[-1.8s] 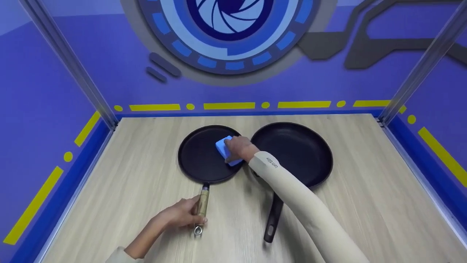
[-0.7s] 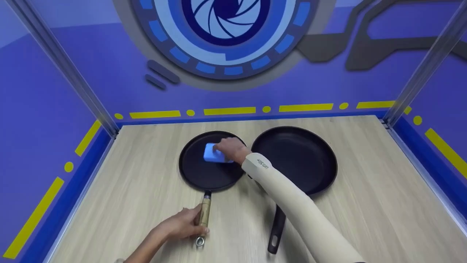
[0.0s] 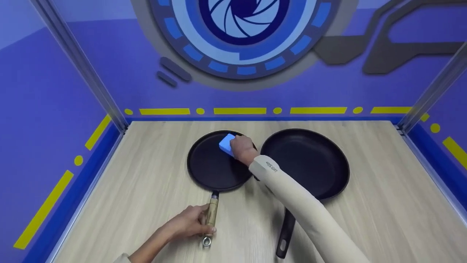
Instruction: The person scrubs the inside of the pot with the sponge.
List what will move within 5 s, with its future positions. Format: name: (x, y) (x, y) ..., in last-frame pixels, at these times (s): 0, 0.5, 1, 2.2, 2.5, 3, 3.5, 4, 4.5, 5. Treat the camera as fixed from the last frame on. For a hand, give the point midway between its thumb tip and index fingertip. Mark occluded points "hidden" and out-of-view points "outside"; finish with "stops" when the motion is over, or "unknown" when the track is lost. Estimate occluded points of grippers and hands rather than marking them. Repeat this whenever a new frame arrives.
blue sponge: (229, 145) (221, 172) (219, 177) (201, 156) (207, 147) (226, 145) (222, 175) (210, 174) (200, 152) (232, 143)
right hand: (238, 150) (234, 176) (227, 178) (208, 160) (215, 151) (233, 152) (229, 181) (214, 179) (204, 156) (238, 150)

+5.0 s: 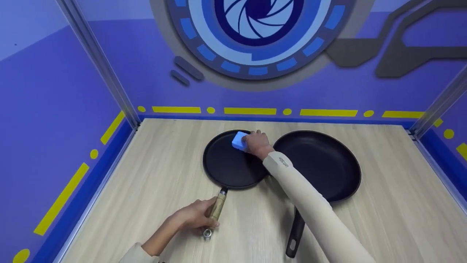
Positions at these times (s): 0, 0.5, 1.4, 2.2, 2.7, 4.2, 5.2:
blue sponge: (242, 142) (231, 162) (218, 155) (221, 160) (217, 169) (235, 146) (230, 157)
left hand: (222, 214) (226, 219) (230, 222) (229, 220) (229, 223) stops
right hand: (247, 149) (237, 170) (223, 163) (225, 166) (221, 176) (239, 154) (235, 163)

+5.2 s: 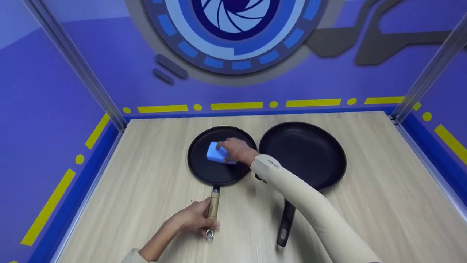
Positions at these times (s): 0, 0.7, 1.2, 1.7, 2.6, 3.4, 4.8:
blue sponge: (219, 153) (233, 155) (222, 163) (268, 144) (296, 147) (280, 143) (283, 169)
left hand: (222, 218) (221, 215) (221, 216) (216, 204) (293, 207) (296, 217) (296, 220)
right hand: (224, 158) (237, 157) (229, 168) (274, 149) (300, 152) (285, 147) (284, 174)

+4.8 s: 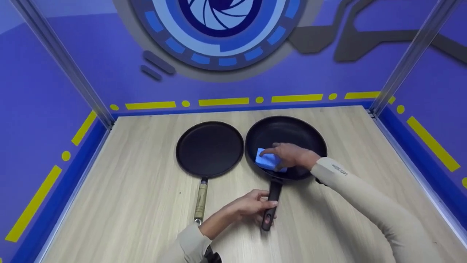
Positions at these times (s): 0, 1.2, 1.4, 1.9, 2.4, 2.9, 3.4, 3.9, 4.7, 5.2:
blue sponge: (269, 160) (260, 147) (265, 159) (290, 166) (302, 143) (292, 127) (267, 134) (270, 159) (267, 138) (266, 151)
right hand: (270, 165) (262, 150) (266, 161) (290, 171) (305, 148) (296, 133) (270, 139) (272, 164) (269, 142) (268, 156)

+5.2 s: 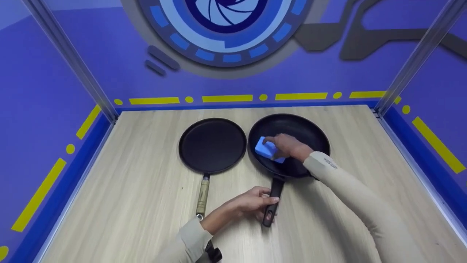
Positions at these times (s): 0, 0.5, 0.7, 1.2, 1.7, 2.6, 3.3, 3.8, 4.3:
blue sponge: (269, 149) (274, 157) (272, 142) (275, 141) (278, 162) (280, 132) (280, 156) (280, 159) (279, 131)
right hand: (271, 154) (275, 161) (275, 147) (277, 148) (279, 168) (282, 135) (281, 160) (282, 162) (285, 136)

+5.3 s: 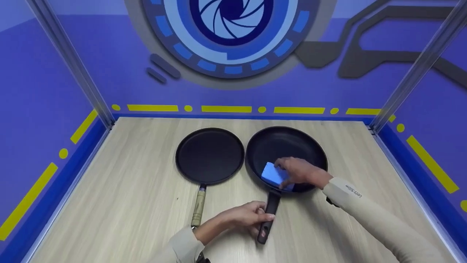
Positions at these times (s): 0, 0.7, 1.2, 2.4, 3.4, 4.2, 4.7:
blue sponge: (277, 176) (278, 146) (275, 159) (284, 147) (283, 171) (289, 154) (289, 157)
right hand: (280, 180) (282, 150) (278, 162) (289, 151) (287, 174) (295, 159) (293, 161)

